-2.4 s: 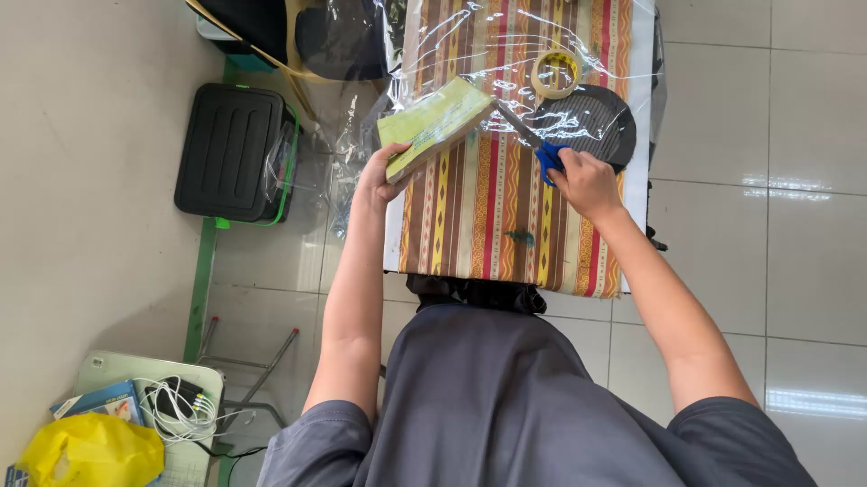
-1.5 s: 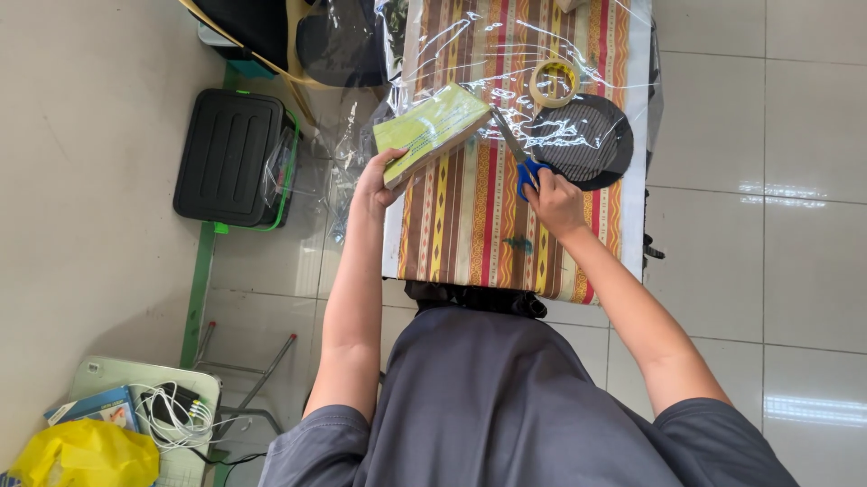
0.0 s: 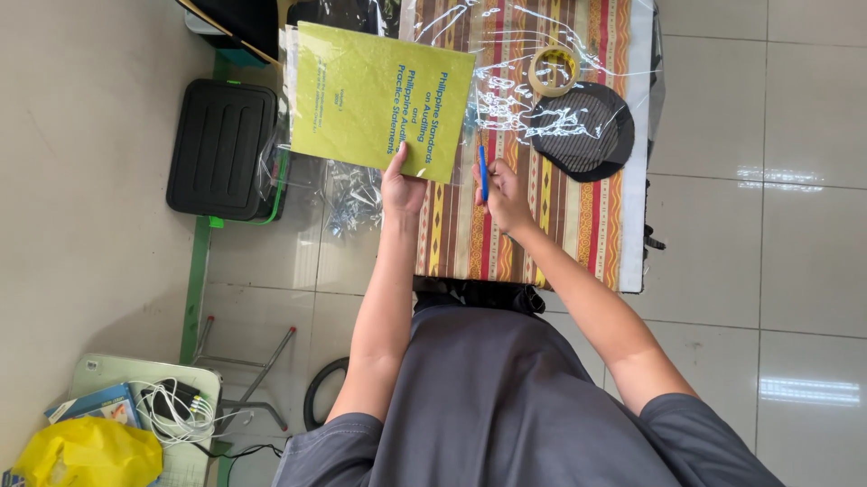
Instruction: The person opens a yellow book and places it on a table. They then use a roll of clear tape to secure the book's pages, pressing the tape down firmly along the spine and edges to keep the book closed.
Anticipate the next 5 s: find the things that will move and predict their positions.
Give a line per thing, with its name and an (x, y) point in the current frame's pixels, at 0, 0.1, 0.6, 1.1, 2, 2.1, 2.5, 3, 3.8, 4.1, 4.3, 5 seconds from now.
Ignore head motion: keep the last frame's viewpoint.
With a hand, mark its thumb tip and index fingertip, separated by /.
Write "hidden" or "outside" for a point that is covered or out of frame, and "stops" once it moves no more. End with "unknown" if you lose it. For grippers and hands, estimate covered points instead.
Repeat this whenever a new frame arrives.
yellow book with clear plastic cover: (382, 101) (381, 103) (386, 109) (390, 112) (423, 135) (431, 143) (447, 170) (454, 153) (486, 143) (481, 159) (481, 156) (485, 143)
blue-handled scissors: (481, 149) (475, 145) (472, 128) (477, 129) (561, 148) (559, 152) (574, 163) stops
left hand: (402, 147)/(396, 131) (402, 148)/(399, 132) (407, 150)/(405, 132) (410, 152)/(407, 134) (419, 182)/(419, 164) (425, 187)/(427, 172) (432, 201)/(427, 173) (440, 168)/(449, 164) (413, 173)/(406, 156) (409, 180)/(401, 165) (407, 174)/(395, 154) (411, 155)/(400, 143)
right hand: (475, 171)/(479, 181) (468, 169)/(477, 180) (459, 153)/(476, 171) (467, 154)/(478, 168) (567, 168)/(574, 172) (572, 170)/(576, 174) (499, 184)/(501, 175) (451, 187)/(455, 165) (572, 156)/(566, 145) (558, 183)/(560, 173) (556, 181)/(562, 171) (564, 177)/(569, 172)

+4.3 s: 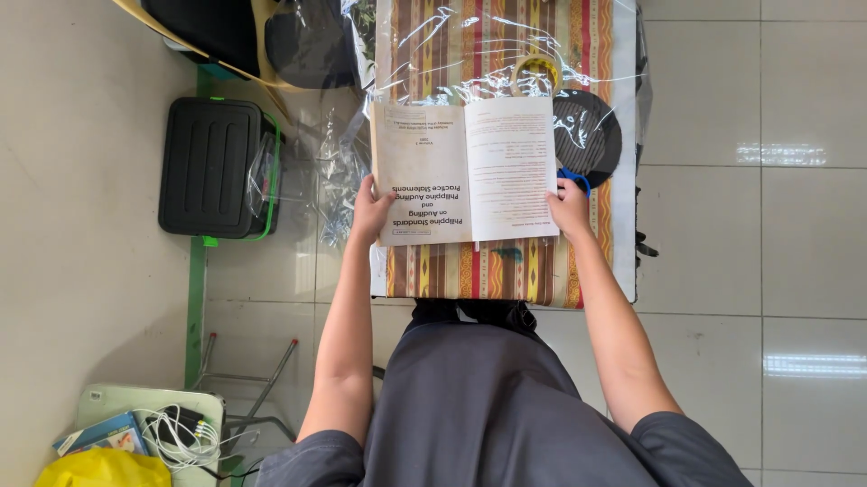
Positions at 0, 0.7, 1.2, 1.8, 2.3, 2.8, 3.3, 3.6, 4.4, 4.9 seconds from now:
yellow book with clear plastic cover: (467, 170) (471, 158) (470, 161) (468, 164) (472, 156) (470, 156) (453, 164) stops
left hand: (393, 193)/(379, 173) (395, 173)/(384, 160) (461, 196)/(462, 170) (470, 204)/(475, 181) (480, 208)/(480, 174) (478, 215)/(474, 177) (460, 219)/(461, 180) (458, 209)/(481, 181) (463, 216)/(485, 195) (458, 215)/(477, 193)
right hand: (546, 190)/(552, 179) (554, 186)/(559, 180) (559, 181)/(564, 179) (557, 191)/(568, 180) (557, 199)/(553, 202) (555, 207)/(557, 214) (534, 219)/(545, 221) (545, 222)/(549, 222) (560, 232)/(549, 229) (556, 225)/(541, 220)

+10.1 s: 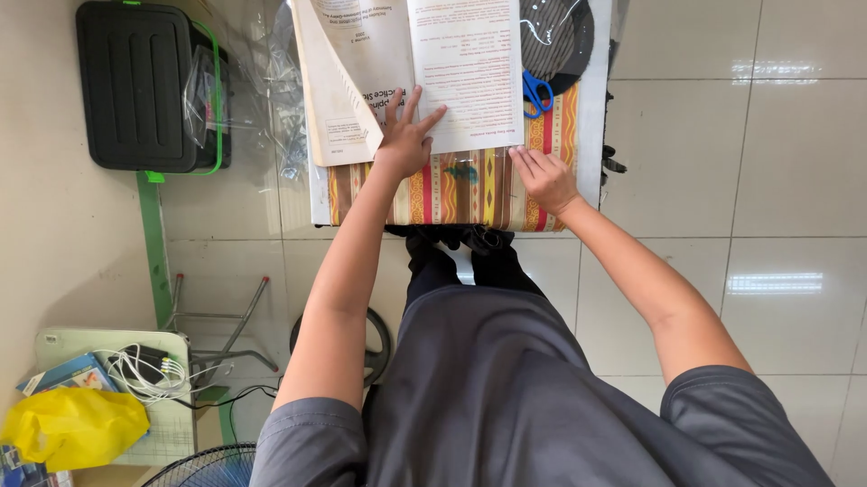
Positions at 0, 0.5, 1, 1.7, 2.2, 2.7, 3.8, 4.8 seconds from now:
left hand: (427, 140)/(445, 109) (427, 140)/(445, 109) (430, 139)/(445, 109) (427, 140)/(443, 108) (431, 139)/(435, 126) (433, 163)/(430, 146) (441, 150)/(435, 132) (434, 149)/(431, 139)
right hand: (524, 163)/(513, 148) (522, 154)/(517, 142) (518, 148)/(522, 140) (528, 152)/(521, 144) (524, 144)/(525, 141) (522, 139)/(525, 140) (523, 141)/(530, 142) (521, 141)/(519, 135)

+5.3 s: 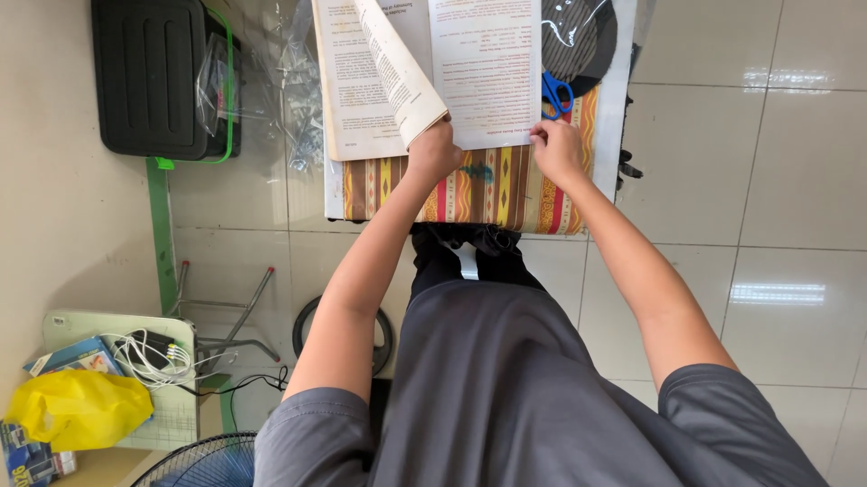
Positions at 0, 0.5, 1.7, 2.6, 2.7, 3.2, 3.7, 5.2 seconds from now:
blue-handled scissors: (547, 80) (547, 80) (547, 80) (547, 80) (547, 80) (547, 80) (547, 80) (498, 128)
left hand: (448, 146)/(444, 128) (453, 147)/(448, 135) (445, 153)/(448, 152) (486, 185)/(487, 144) (490, 188)/(477, 144) (493, 192)/(474, 151) (499, 190)/(484, 143) (499, 188)/(487, 137)
right hand: (532, 136)/(531, 135) (534, 133)/(536, 132) (533, 139)/(536, 138) (517, 154)/(502, 144) (517, 155)/(507, 149) (516, 155)/(517, 159) (513, 157)/(514, 156) (499, 146)/(507, 132)

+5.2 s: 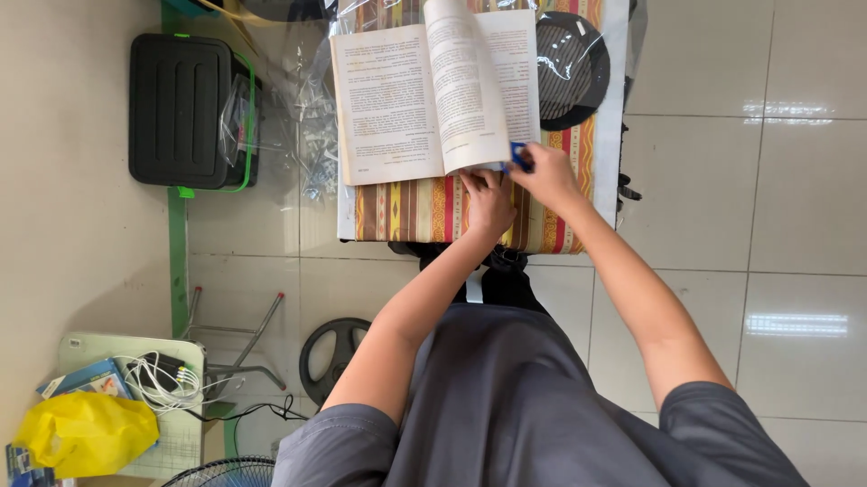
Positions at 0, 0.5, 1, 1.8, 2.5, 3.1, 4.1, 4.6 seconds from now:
blue-handled scissors: (515, 152) (404, 121) (401, 127) stops
left hand: (515, 208)/(503, 160) (510, 192)/(510, 158) (513, 205)/(511, 159) (514, 205)/(523, 165) stops
right hand: (516, 168)/(524, 155) (412, 146)/(411, 138) (532, 156)/(537, 148) (538, 161)/(542, 156) (537, 163)/(541, 161) (541, 160)/(548, 156) (533, 160)/(528, 137) (529, 155)/(539, 148)

